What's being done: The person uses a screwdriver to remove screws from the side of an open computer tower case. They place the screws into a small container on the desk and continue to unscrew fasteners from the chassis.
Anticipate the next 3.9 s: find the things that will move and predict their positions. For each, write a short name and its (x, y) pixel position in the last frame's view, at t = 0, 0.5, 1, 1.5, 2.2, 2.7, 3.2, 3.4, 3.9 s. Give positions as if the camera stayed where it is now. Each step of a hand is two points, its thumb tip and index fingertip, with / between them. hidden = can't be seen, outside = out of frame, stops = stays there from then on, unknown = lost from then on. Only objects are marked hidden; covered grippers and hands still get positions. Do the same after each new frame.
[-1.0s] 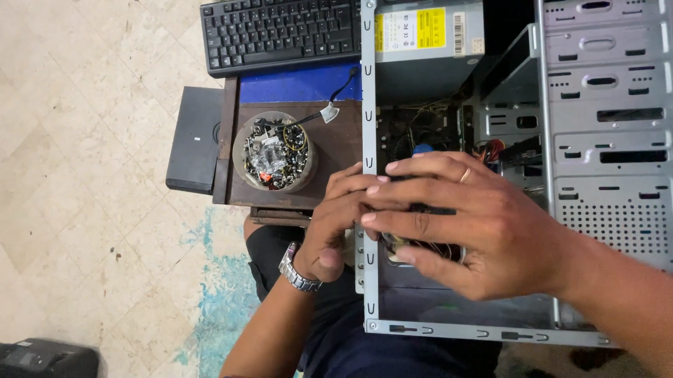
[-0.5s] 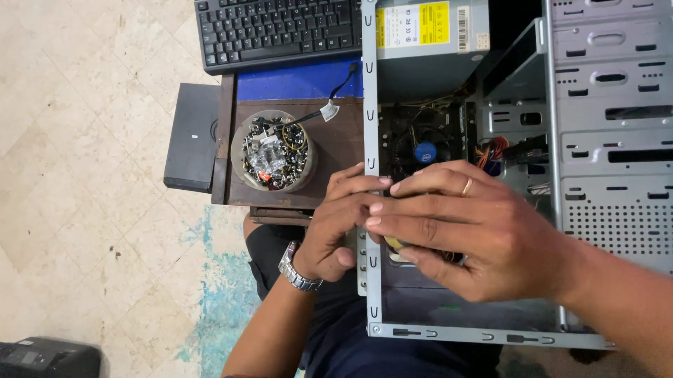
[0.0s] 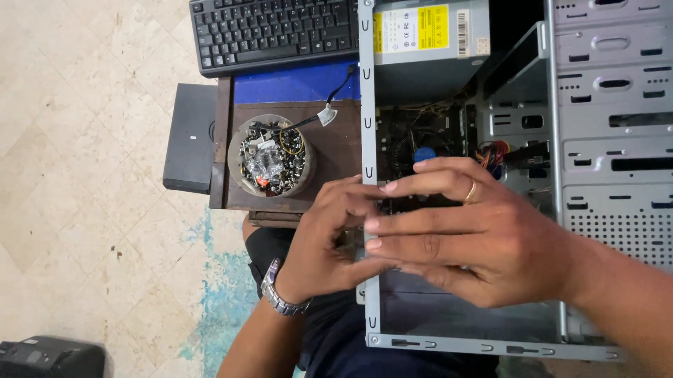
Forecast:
yellow-handled screwdriver: hidden hidden hidden (395, 259) (397, 234) (515, 198) outside outside outside
left hand: (399, 261)/(377, 222) (389, 256)/(378, 228) (392, 260)/(380, 230) (389, 264)/(383, 228) (387, 263)/(384, 226) (385, 275)/(373, 221) (648, 225)/(644, 196) outside outside
right hand: (399, 275)/(375, 248) (389, 270)/(370, 244) (389, 274)/(372, 248) (392, 276)/(374, 249) (389, 281)/(366, 252) (534, 219)/(519, 156) outside unknown

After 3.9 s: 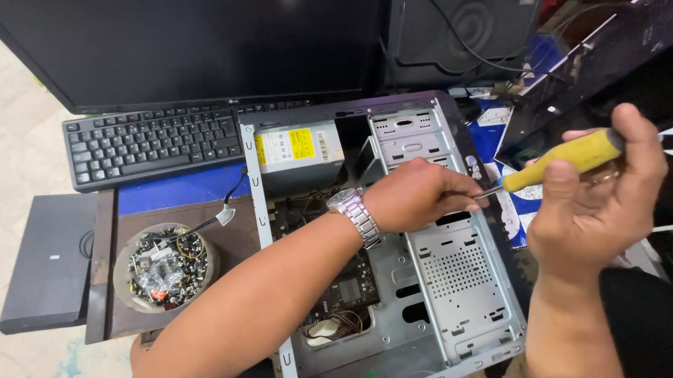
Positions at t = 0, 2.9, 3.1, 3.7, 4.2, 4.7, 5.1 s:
yellow-handled screwdriver: (549, 166) (509, 151) (516, 170) (543, 162) (487, 166) (510, 154) (510, 154)
left hand: (479, 207)/(483, 205) (468, 195)/(473, 196) (470, 211)/(476, 208) (467, 210)/(475, 201) (467, 213)/(448, 206) (468, 211)/(447, 205) (452, 207)/(442, 200)
right hand: (563, 160)/(626, 116) (546, 146)/(543, 100) (557, 173)/(558, 128) (626, 148)/(521, 144) (461, 204)/(463, 187) (461, 197)/(473, 173) (461, 205)/(461, 188)

